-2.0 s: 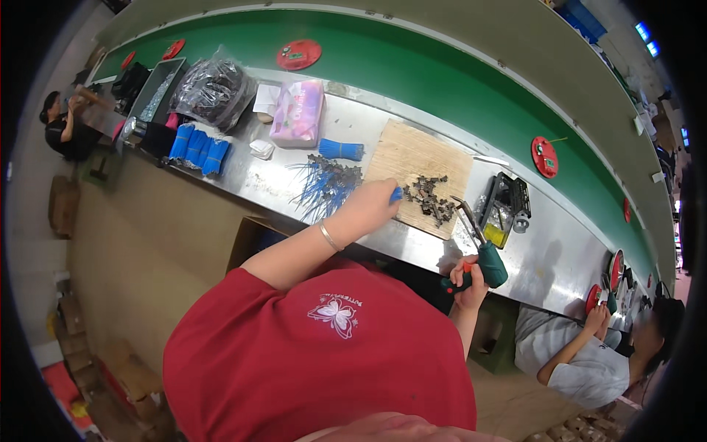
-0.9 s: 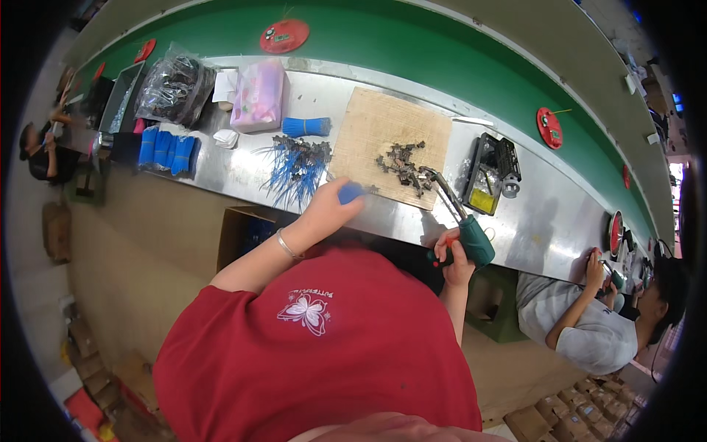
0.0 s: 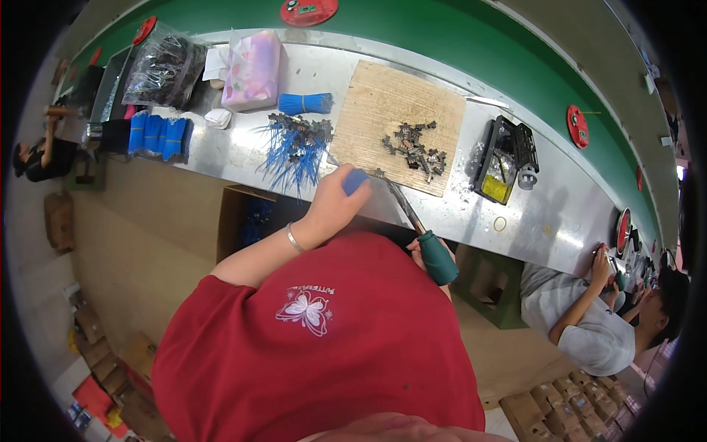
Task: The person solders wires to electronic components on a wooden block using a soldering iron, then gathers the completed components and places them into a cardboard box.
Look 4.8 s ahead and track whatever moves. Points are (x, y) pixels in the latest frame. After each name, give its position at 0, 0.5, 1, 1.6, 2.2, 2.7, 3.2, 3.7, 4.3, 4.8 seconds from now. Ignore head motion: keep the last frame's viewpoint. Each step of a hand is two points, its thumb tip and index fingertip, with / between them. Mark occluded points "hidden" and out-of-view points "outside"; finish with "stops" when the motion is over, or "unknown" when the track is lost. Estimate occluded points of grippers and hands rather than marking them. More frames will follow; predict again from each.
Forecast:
green soldering gun: (436, 257) (434, 257) (431, 257) (432, 256) (435, 256) (437, 256) (436, 253) (434, 252) (461, 251) (484, 230)
loose bunch of blue wires: (353, 181) (356, 182) (356, 181) (356, 181) (357, 180) (358, 182) (361, 179) (362, 178) (363, 176) (373, 172)
right hand: (411, 250)/(411, 244) (406, 248)/(407, 245) (408, 247)/(409, 243) (406, 246)/(409, 243) (408, 245)/(414, 241) (409, 245)/(413, 240) (408, 244)/(414, 237) (408, 245)/(415, 241) (435, 243)/(435, 244) (491, 221)/(485, 214)

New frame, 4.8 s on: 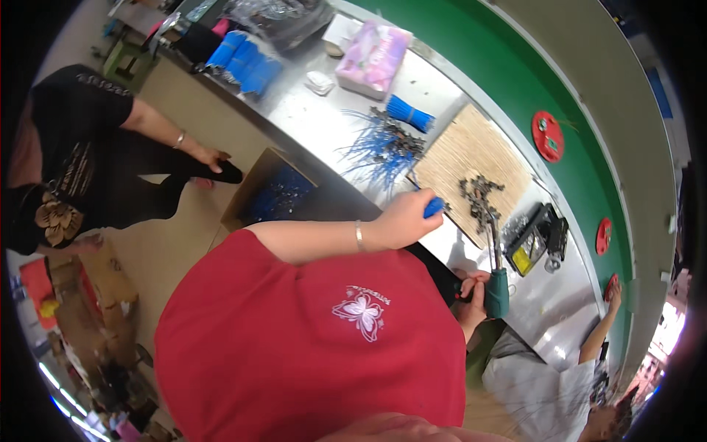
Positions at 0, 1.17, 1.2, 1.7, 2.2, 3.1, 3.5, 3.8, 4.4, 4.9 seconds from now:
green soldering gun: (497, 293) (492, 287) (493, 287) (499, 287) (504, 288) (509, 286) (511, 284) (510, 285) (506, 305) (510, 303)
loose bunch of blue wires: (434, 207) (442, 190) (445, 196) (443, 138) (479, 141) (465, 156) stops
pile of black components with blue leads: (386, 147) (386, 147) (386, 147) (386, 147) (386, 147) (393, 129) (391, 131) (381, 132) (219, 139) hidden
left hand: (440, 214)/(430, 207) (447, 191)/(441, 179) (449, 200)/(445, 188) (446, 149)/(440, 135) (460, 158)/(464, 143) (390, 149)/(399, 109) (384, 145)/(394, 120) (368, 137)/(382, 118) (223, 135)/(227, 120) (231, 156)/(227, 136)
right hand: (506, 288)/(503, 280) (472, 277)/(473, 272) (473, 278)/(473, 273) (482, 278)/(480, 273) (488, 279)/(486, 272) (491, 278)/(489, 272) (492, 276)/(491, 270) (493, 277)/(489, 271) (488, 298)/(484, 292) (493, 298)/(489, 292)

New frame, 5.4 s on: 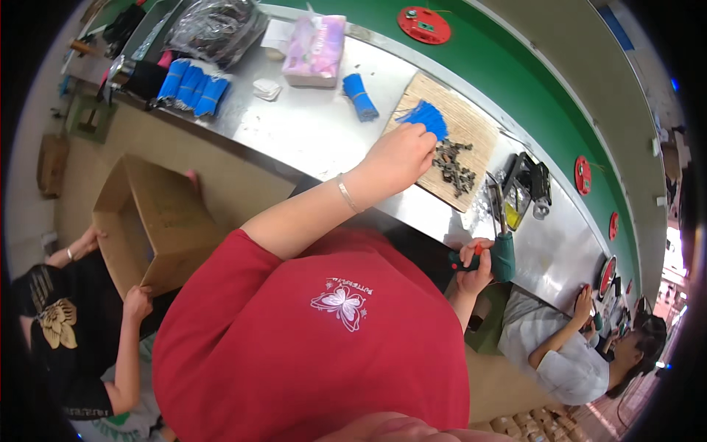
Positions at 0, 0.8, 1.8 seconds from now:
green soldering gun: (504, 257) (518, 238) (518, 233)
empty cardboard box: (139, 407) (139, 407) (209, 208)
left hand: (429, 154)/(428, 150) (285, 191)/(288, 197) (283, 218)/(281, 217)
right hand: (487, 251)/(483, 245) (513, 245)/(503, 233) (515, 237)/(503, 229)

